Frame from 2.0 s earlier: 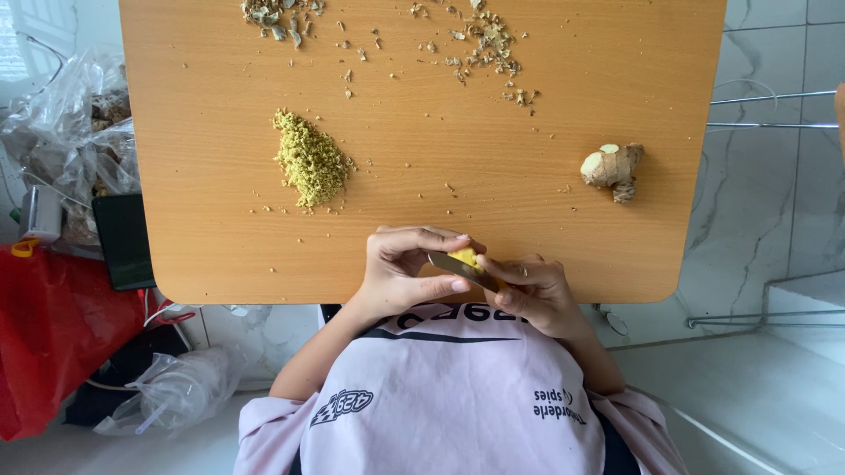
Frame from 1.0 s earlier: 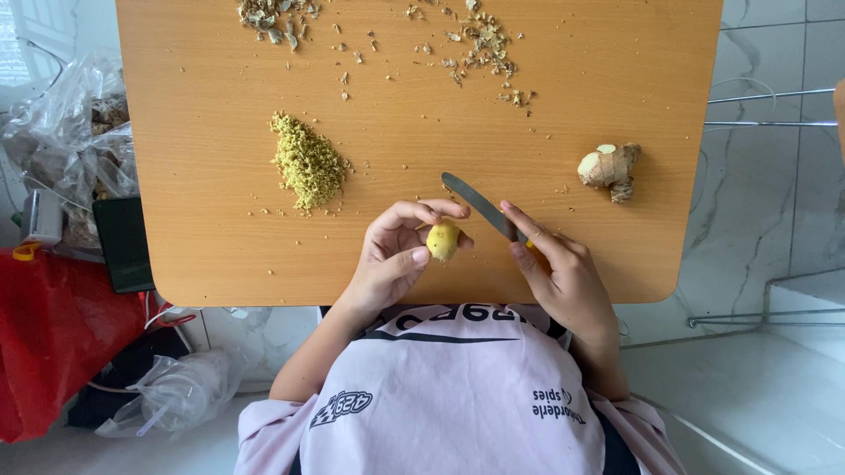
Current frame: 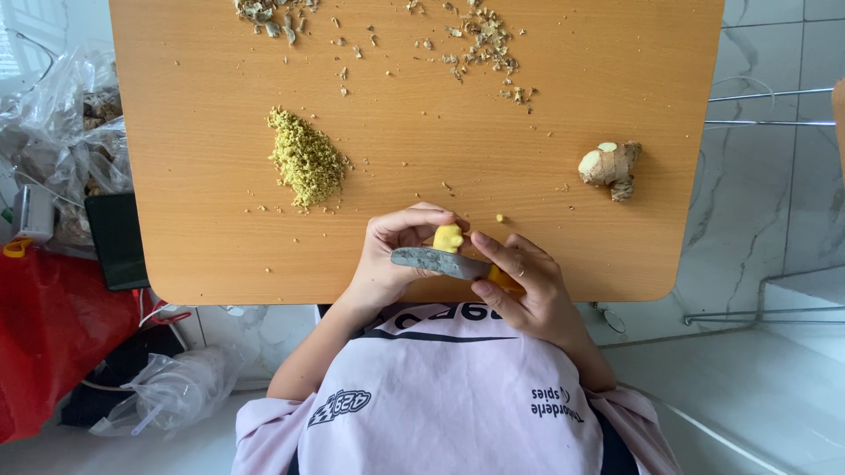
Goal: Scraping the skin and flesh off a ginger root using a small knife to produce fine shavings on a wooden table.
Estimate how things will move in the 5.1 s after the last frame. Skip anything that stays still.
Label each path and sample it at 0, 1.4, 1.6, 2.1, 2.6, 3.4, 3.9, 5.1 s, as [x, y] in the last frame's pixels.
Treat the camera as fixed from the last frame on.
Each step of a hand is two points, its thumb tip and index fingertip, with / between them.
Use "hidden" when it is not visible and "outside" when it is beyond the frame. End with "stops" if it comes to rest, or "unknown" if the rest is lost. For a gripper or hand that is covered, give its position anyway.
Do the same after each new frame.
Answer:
small knife with yellow handle: [473, 269] [476, 280] [476, 283] [476, 287] [473, 274] [478, 277] [476, 274] [469, 280]
peeled yellow ginger chunk: [448, 240] [460, 255] [461, 258] [464, 264] [462, 256] [471, 258] [468, 258] [461, 263]
left hand: [449, 269]/[449, 217] [455, 274]/[461, 233] [457, 277]/[463, 235] [458, 283]/[467, 244] [461, 283]/[459, 240] [468, 277]/[476, 236] [473, 282]/[468, 245] [458, 261]/[459, 254]
right hand: [477, 283]/[473, 238] [476, 291]/[471, 237] [475, 292]/[473, 241] [474, 297]/[473, 250] [471, 290]/[469, 241] [482, 290]/[479, 249] [477, 287]/[474, 250] [468, 291]/[462, 256]

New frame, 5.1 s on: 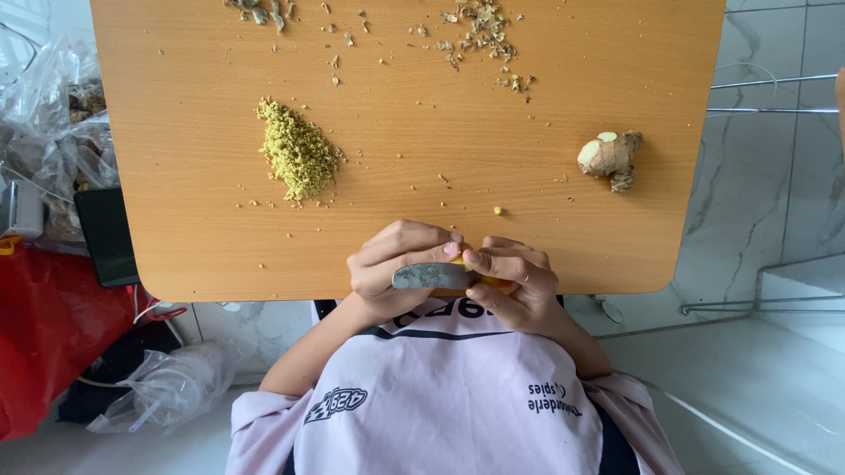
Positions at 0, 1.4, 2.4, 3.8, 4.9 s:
small knife with yellow handle: [466, 277] [463, 285] [534, 208] [677, 201] [636, 192]
peeled yellow ginger chunk: [458, 260] [446, 264] [417, 198] hidden [400, 129]
left hand: [455, 257]/[456, 250] [452, 280]/[437, 265] [414, 208]/[418, 192] [498, 166]/[513, 146] [505, 170]/[498, 182]
right hand: [465, 288]/[459, 252] [466, 296]/[460, 271] [553, 226]/[531, 189] [645, 219]/[724, 163] [591, 218]/[666, 156]

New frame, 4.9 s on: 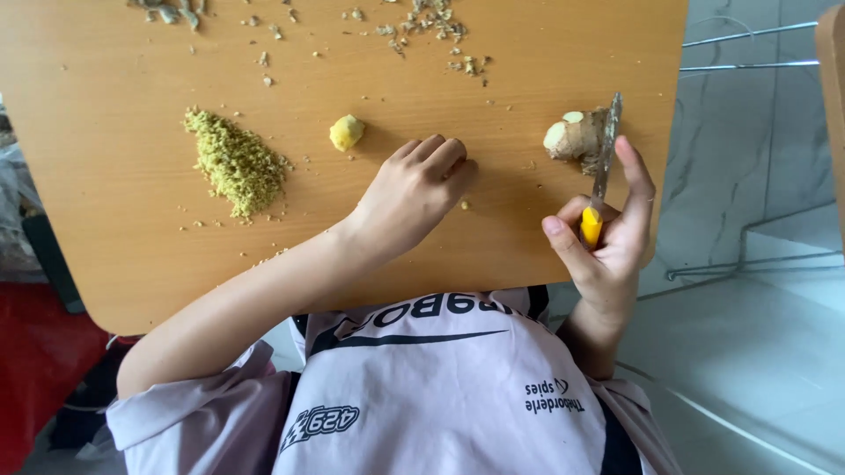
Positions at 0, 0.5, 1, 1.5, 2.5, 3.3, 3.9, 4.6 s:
small knife with yellow handle: [601, 183] [535, 196] [493, 209] [496, 209] [404, 227] [417, 234] stops
thin ginger slice: hidden hidden [353, 222] [354, 223] [367, 214] [379, 205] stops
left hand: [461, 168]/[454, 183] [362, 222]/[365, 219] [345, 216]/[346, 215] [357, 236]/[362, 236] [362, 225]/[365, 233] [373, 215]/[365, 220] [374, 213]/[367, 217] [379, 212]/[368, 213]
right hand: [556, 214]/[630, 142] [512, 227]/[566, 147] [492, 229]/[505, 190] [497, 233]/[516, 195] [445, 254]/[412, 236] [451, 251]/[416, 240] [464, 244]/[418, 238] [451, 266]/[424, 237]

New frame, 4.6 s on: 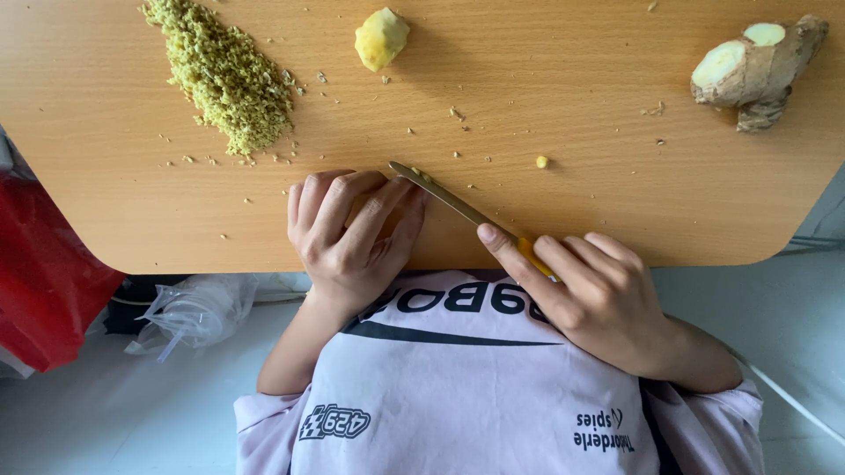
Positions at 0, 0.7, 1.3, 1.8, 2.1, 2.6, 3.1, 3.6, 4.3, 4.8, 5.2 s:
small knife with yellow handle: [481, 220] [488, 207] [478, 212] [479, 218] [480, 217] [486, 218] [485, 210] [483, 215] [504, 208] [484, 211] [486, 206]
left hand: [421, 184]/[405, 186] [415, 181]/[402, 180] [426, 182]/[415, 193] [423, 184]/[415, 192] [420, 183]/[412, 194] [431, 189]/[420, 193] [430, 179]/[421, 189] [429, 184]/[422, 191] [428, 178]/[423, 180] [400, 175]/[397, 174] [410, 175]/[408, 172]
right hand: [515, 277]/[481, 227] [547, 234]/[494, 218] [535, 234]/[484, 217] [547, 240]/[490, 225] [545, 239]/[490, 225] [533, 245]/[482, 225] [544, 235]/[498, 221] [535, 240]/[491, 221] [550, 239]/[519, 218] [540, 236]/[495, 222] [546, 232]/[496, 216]

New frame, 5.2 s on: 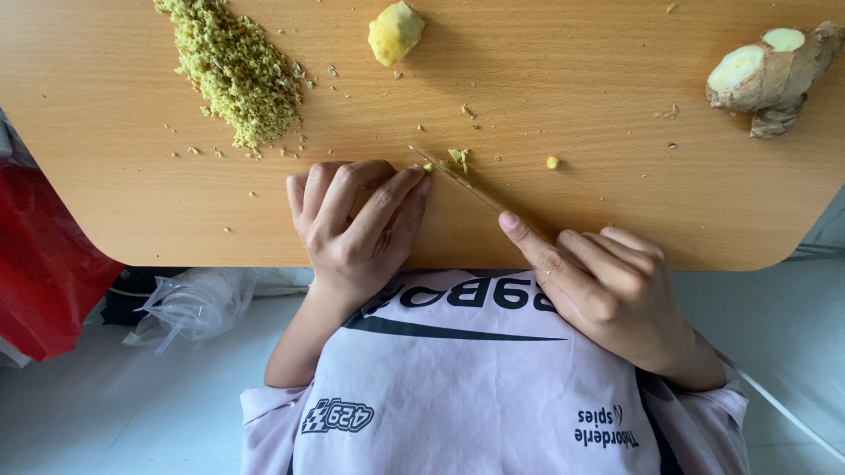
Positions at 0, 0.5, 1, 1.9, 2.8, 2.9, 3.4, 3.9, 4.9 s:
small knife with yellow handle: [495, 206] [488, 210] [490, 198] [454, 217] [461, 244] [469, 249] [462, 245] [456, 242] [653, 263]
left hand: [420, 172]/[418, 169] [425, 177]/[418, 174] [417, 168]/[419, 161] [385, 189]/[383, 196] [391, 196]/[383, 203] [393, 197]/[383, 201] [394, 199]/[385, 205] [390, 200]/[383, 207] [499, 234]/[501, 243]
right hand: [556, 234]/[506, 216] [547, 236]/[498, 219] [528, 230]/[502, 209] [492, 262]/[459, 232] [496, 285]/[459, 244] [512, 292]/[474, 256] [506, 288]/[469, 256] [498, 288]/[460, 256] [668, 308]/[678, 264]

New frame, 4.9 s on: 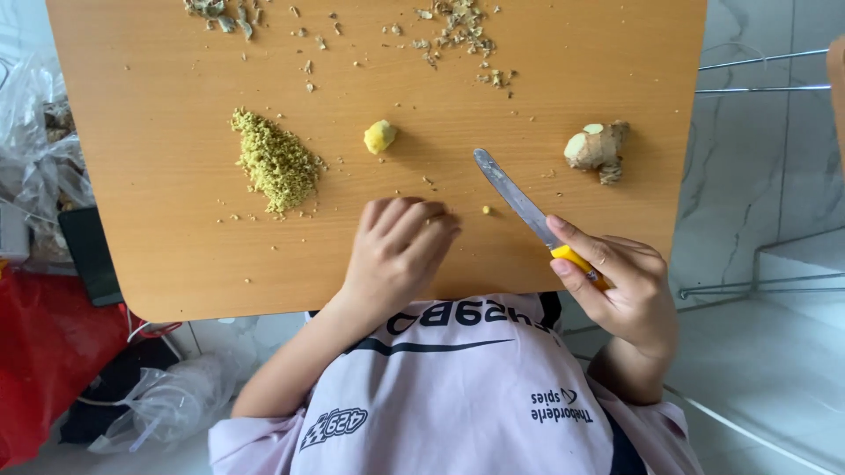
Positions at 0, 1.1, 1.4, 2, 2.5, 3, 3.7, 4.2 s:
small knife with yellow handle: [543, 228] [438, 242] [434, 243] [423, 243] [427, 241] [425, 242] [431, 238] [422, 244]
small round ginger nub: [486, 210] [388, 224] stops
left hand: [451, 220]/[453, 226] [376, 225]/[376, 227] [381, 224]/[375, 231] stops
right hand: [560, 258]/[553, 223] [469, 267]/[441, 243] [466, 267]/[435, 244] [464, 265]/[427, 252] [462, 268]/[435, 250] [456, 268]/[427, 248] [464, 266]/[433, 245] [455, 269]/[425, 249]

